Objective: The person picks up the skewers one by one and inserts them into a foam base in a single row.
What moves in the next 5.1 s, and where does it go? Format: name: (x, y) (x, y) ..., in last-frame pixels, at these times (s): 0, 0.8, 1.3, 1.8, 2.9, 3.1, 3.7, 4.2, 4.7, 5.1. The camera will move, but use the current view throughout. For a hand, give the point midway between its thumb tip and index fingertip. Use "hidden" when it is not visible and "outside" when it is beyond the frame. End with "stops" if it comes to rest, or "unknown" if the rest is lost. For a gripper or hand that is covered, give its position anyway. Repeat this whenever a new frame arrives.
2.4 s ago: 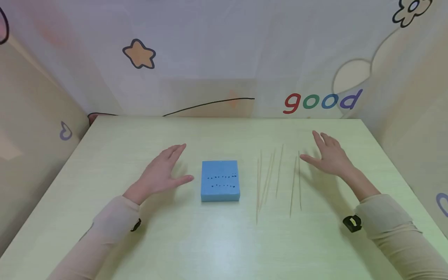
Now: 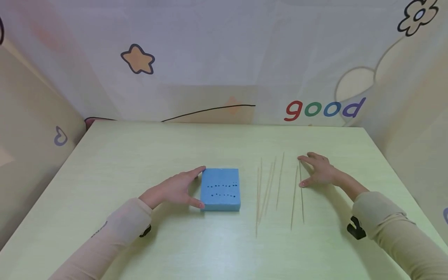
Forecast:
thin bamboo skewer: (302, 192) (311, 185) (308, 162) (292, 157) (253, 156) (245, 155) (221, 153) (209, 156) (206, 164) (207, 166)
right hand: (295, 168) (305, 157) (303, 147) (290, 147) (253, 149) (245, 148) (222, 149) (210, 152) (208, 159) (211, 160)

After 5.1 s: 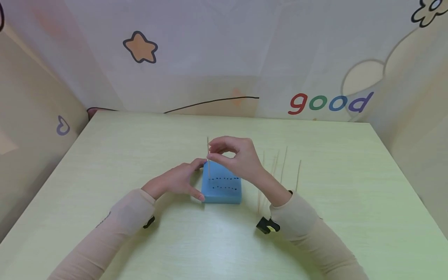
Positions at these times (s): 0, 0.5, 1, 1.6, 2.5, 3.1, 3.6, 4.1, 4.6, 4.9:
thin bamboo skewer: (297, 189) (297, 189) (297, 189) (297, 189) (294, 190) (295, 191) (298, 188) (298, 184) (295, 168) (290, 157)
right hand: (213, 152) (240, 153) (269, 153) (294, 160) (294, 168) (297, 168) (299, 163) (301, 152) (297, 142) (292, 142)

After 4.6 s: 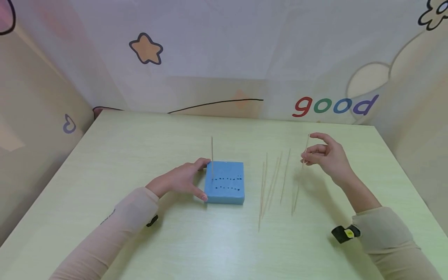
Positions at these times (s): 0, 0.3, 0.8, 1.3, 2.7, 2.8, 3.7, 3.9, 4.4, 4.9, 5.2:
thin bamboo skewer: (301, 173) (297, 162) (285, 158) (271, 153) (224, 151) (222, 151) (217, 157) stops
right hand: (301, 144) (296, 145) (285, 145) (272, 141) (225, 144) (223, 144) (217, 152) (217, 153) (239, 152) (262, 151) (275, 149)

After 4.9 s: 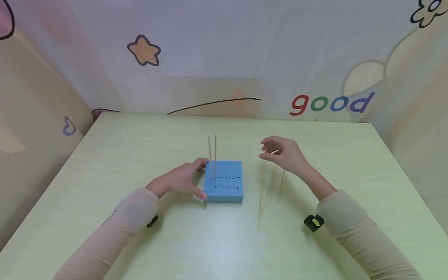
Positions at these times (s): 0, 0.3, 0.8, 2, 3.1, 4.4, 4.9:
thin bamboo skewer: (283, 175) (283, 175) (283, 175) (283, 175) (283, 169) (255, 149) (238, 145)
right hand: (260, 149) (273, 148) (283, 147) (283, 155) (287, 138) (260, 129) (241, 135)

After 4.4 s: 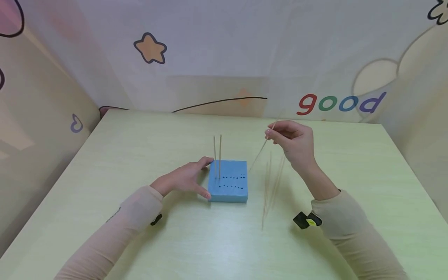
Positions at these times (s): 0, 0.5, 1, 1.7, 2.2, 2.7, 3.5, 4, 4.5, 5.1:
thin bamboo skewer: (261, 150) (244, 146) (233, 150) (226, 157) stops
right hand: (267, 129) (247, 135) (233, 143) (225, 152) (234, 150) (260, 151) (283, 153) (282, 158) (282, 159) (292, 147)

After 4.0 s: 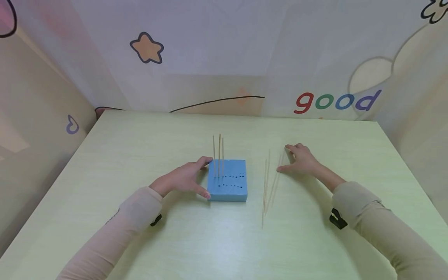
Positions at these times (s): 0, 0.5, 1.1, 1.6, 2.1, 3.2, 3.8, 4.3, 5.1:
thin bamboo skewer: (278, 178) (278, 178) (283, 175) (282, 171) (278, 155) (245, 146) (231, 151) (230, 151) (227, 156)
right hand: (280, 157) (280, 158) (290, 145) (290, 132) (282, 124) (248, 131) (233, 141) (231, 142) (228, 149)

